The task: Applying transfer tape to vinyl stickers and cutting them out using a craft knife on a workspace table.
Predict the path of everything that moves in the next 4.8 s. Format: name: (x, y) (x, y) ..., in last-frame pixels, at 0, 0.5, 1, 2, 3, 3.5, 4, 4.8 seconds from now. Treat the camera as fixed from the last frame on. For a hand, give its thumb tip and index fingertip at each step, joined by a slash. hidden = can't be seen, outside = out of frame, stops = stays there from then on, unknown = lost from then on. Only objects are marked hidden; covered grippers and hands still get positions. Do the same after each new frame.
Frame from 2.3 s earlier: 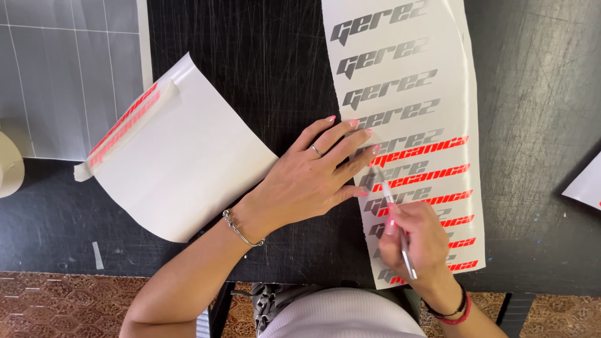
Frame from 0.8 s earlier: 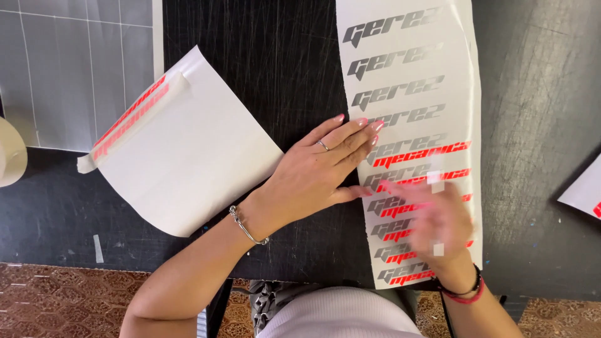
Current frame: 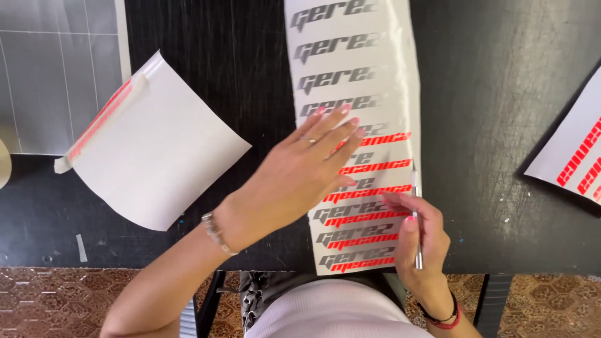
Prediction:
silver craft knife: (416, 218) (472, 167) (461, 110) (458, 110) (458, 111) (460, 113) (460, 112) (493, 112)
left hand: (349, 181)/(361, 133) (387, 185)/(381, 143) (385, 183)/(375, 140) (381, 185)/(376, 143) (381, 183)/(377, 143) (382, 181)/(378, 142) stops
right hand: (411, 221)/(403, 196) (467, 152)/(447, 153) (457, 101)/(432, 121) (451, 105)/(430, 125) (451, 105)/(430, 127) (451, 107)/(431, 128) (451, 105)/(432, 128) (507, 98)/(471, 115)

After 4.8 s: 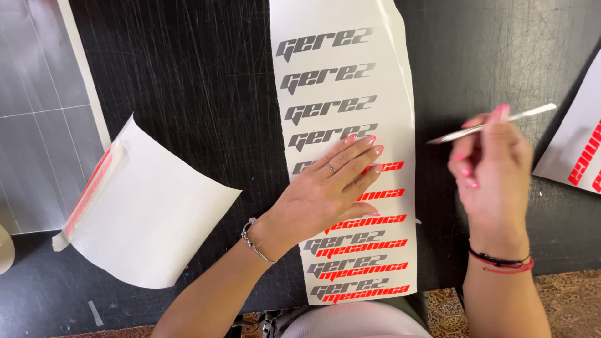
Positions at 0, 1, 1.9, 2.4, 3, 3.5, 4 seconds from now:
silver craft knife: (490, 125) (414, 193) (404, 230) (394, 224) stops
left hand: (383, 215)/(376, 168) (315, 149)/(338, 127) (382, 197)/(375, 151) (346, 173)/(371, 160) (369, 182)/(377, 170) (371, 182)/(374, 176) (372, 192)/(375, 149)
right hand: (503, 109)/(467, 129) (416, 199)/(393, 183) (398, 223)/(400, 216) (392, 221)/(392, 209) (389, 222)/(390, 213) stops

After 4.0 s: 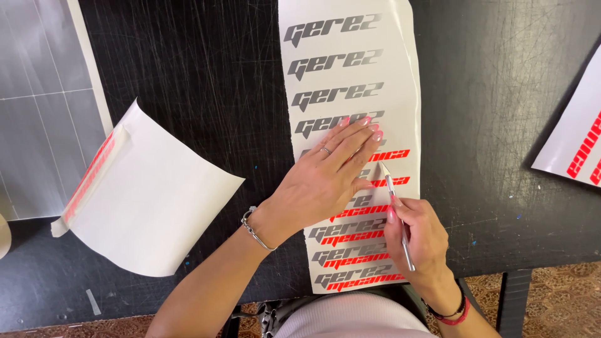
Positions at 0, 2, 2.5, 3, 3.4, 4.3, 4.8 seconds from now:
silver craft knife: (397, 216) (440, 207) (444, 199) (441, 206) (424, 212) (379, 237) (384, 232)
long white sheet of grey and red "gerez mecanica" stickers: (356, 143) (357, 158) (357, 158) (357, 158) (367, 137) stops
left hand: (376, 181)/(380, 137) (350, 177)/(369, 144) unknown
right hand: (395, 214)/(395, 204) (441, 201)/(441, 192) (445, 196)/(446, 185) (438, 202)/(440, 192) (407, 216)/(420, 196) (376, 231)/(373, 222) (379, 229)/(379, 215)

